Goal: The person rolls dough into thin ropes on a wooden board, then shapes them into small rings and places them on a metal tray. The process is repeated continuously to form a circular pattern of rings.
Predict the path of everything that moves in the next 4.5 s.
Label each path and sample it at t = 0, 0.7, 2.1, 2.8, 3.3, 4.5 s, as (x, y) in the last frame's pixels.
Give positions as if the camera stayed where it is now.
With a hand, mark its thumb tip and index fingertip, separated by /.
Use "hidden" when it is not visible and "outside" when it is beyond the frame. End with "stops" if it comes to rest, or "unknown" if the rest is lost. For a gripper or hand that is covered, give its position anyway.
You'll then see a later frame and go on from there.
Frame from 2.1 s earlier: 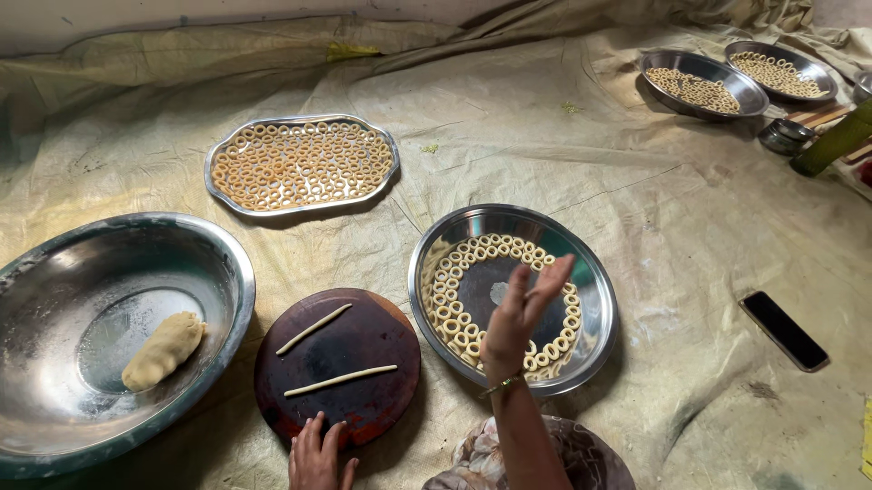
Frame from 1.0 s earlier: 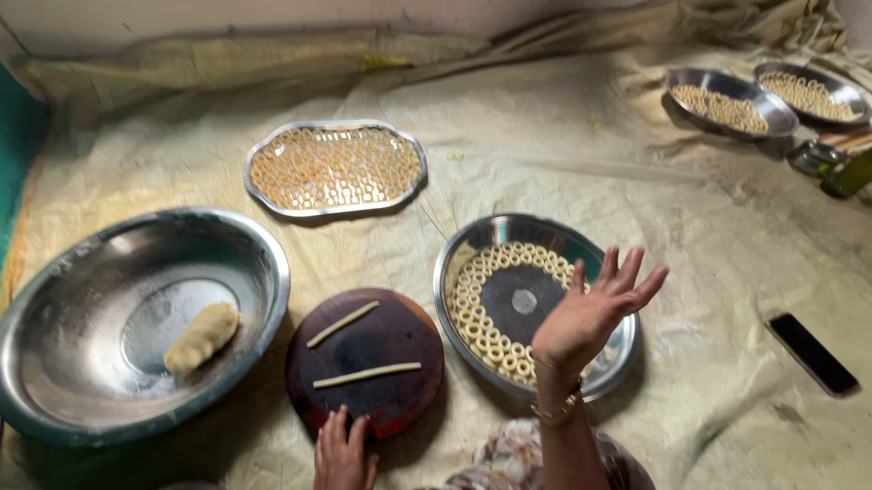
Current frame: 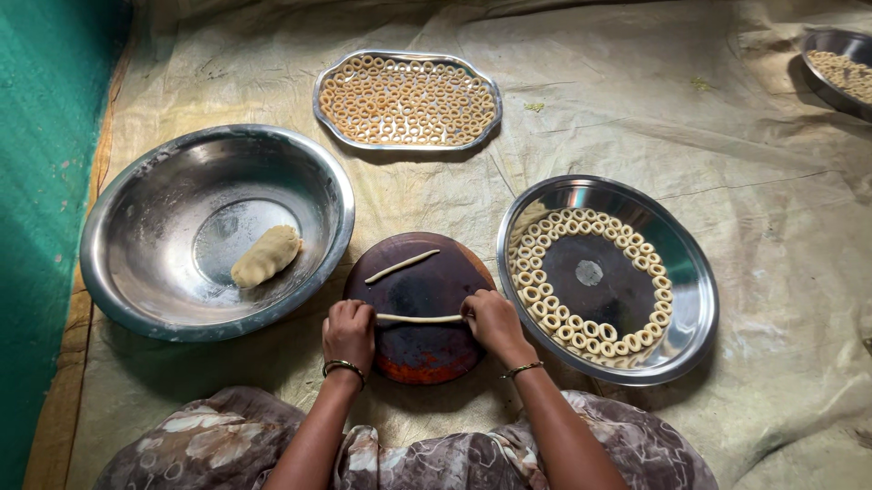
long thin dough rope: (418, 320) (403, 309) (408, 310) (413, 331) (421, 314) (408, 299)
left hand: (372, 317)/(372, 312) (483, 292)/(460, 246) (463, 291)/(444, 246) (460, 352)/(431, 302) (460, 310)/(435, 269) (442, 302)/(416, 259)
right hand: (467, 318)/(466, 314) (494, 261)/(500, 251) (484, 266)/(489, 257) (490, 254)/(537, 228) (572, 235)/(623, 224) (553, 239)/(597, 229)

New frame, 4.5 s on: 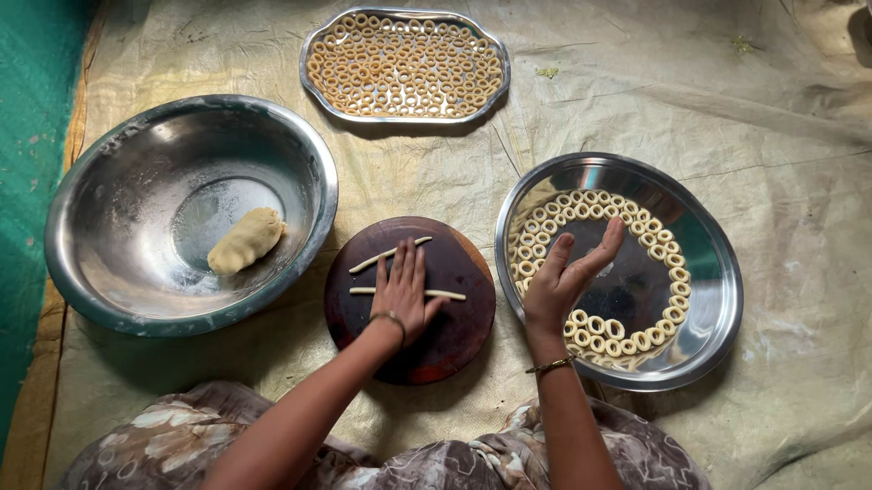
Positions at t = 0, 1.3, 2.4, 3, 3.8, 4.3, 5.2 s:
long thin dough rope: (407, 291) (416, 304) (426, 333) (426, 333) (413, 332) (415, 317) (444, 314)
left hand: (446, 295)/(418, 246) (421, 327)/(385, 282) (400, 367)/(369, 312) (413, 376)/(406, 337) (365, 331)/(364, 330) (428, 325)/(430, 305) (440, 320)/(442, 326)
right hand: (569, 234)/(624, 222) (554, 234)/(588, 212) (602, 341)/(677, 325) (487, 343)/(497, 317) (470, 334)/(472, 329) (469, 320)/(469, 310) (477, 297)/(475, 286)

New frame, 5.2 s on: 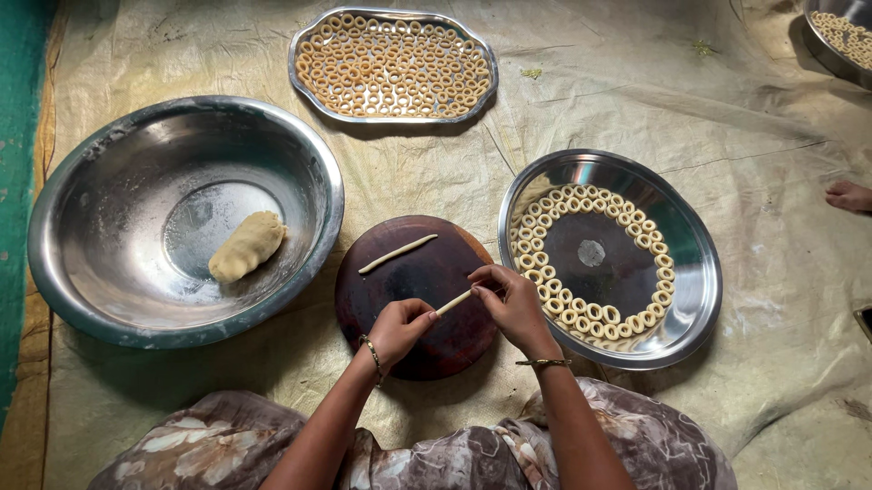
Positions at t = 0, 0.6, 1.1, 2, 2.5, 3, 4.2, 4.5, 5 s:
long thin dough rope: (444, 308) (420, 281) (423, 307) (411, 319) (411, 333) (407, 326) (366, 280) stops
small dough ring: hidden hidden hidden (431, 294) (434, 303) (435, 316) (433, 306) (431, 314) (412, 307)
left hand: (434, 314)/(435, 320) (416, 285)/(420, 289) (430, 289)/(435, 291) (426, 292)/(428, 298) (425, 295)/(428, 308) (424, 305)/(423, 322) (421, 297)/(423, 286) (432, 312)/(429, 300) (410, 302)/(414, 303)
right hand: (474, 289)/(470, 279) (467, 295)/(455, 284) (444, 299)/(441, 283) (447, 300)/(435, 291) (446, 297)/(438, 279) (437, 306)/(429, 307) (437, 305)/(431, 294) (436, 310)/(435, 284) (433, 308)/(432, 287)

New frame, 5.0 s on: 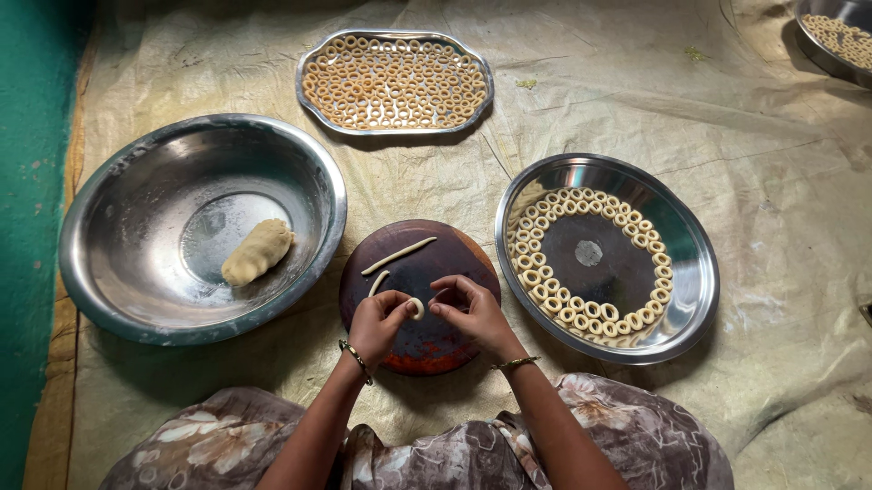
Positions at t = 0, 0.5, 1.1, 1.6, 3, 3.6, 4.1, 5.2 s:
small dough ring: (416, 309) (412, 324) (402, 324) (410, 327) (403, 319) (399, 318) (403, 325) (401, 327)
left hand: (414, 304)/(417, 305) (414, 331)/(412, 329) (396, 328)/(402, 325) (397, 324)/(409, 332) (394, 329)/(404, 313) (392, 327)/(403, 314) (390, 325)/(405, 319) (389, 326)/(406, 322)
right hand: (434, 308)/(433, 289) (420, 315)/(417, 302) (419, 318)/(413, 307) (415, 322)/(409, 309) (418, 311)/(411, 305) (416, 313)/(409, 309) (413, 320)/(407, 308) (409, 323)/(405, 310)

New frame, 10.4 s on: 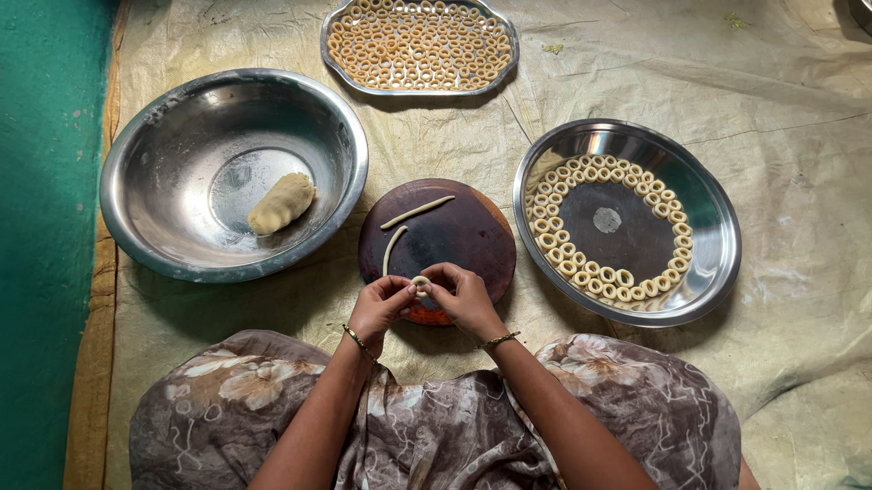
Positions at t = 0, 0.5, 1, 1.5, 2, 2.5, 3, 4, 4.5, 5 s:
long thin dough rope: (387, 249) (387, 249) (387, 249) (387, 249) (387, 249) (387, 249) (387, 249) (433, 270) stops
small dough ring: (420, 286) (471, 245) (518, 213) (663, 267) (644, 271) hidden hidden hidden hidden hidden
left hand: (414, 287)/(414, 287) (409, 284)/(409, 281) (408, 286)/(410, 283) (410, 285)/(412, 283) (411, 288)/(413, 285) (410, 288)/(411, 286) (405, 267)/(382, 257) (421, 278)/(427, 270) (426, 281)/(432, 276) (442, 281)/(418, 242)
right hand: (427, 286)/(424, 276) (478, 248)/(476, 240) (527, 213)/(526, 202) (666, 261)/(672, 255) (649, 271)/(651, 265) (659, 266)/(655, 255) (564, 221)/(562, 213) (453, 277)/(448, 265) (457, 270)/(453, 262) (484, 246)/(484, 235)

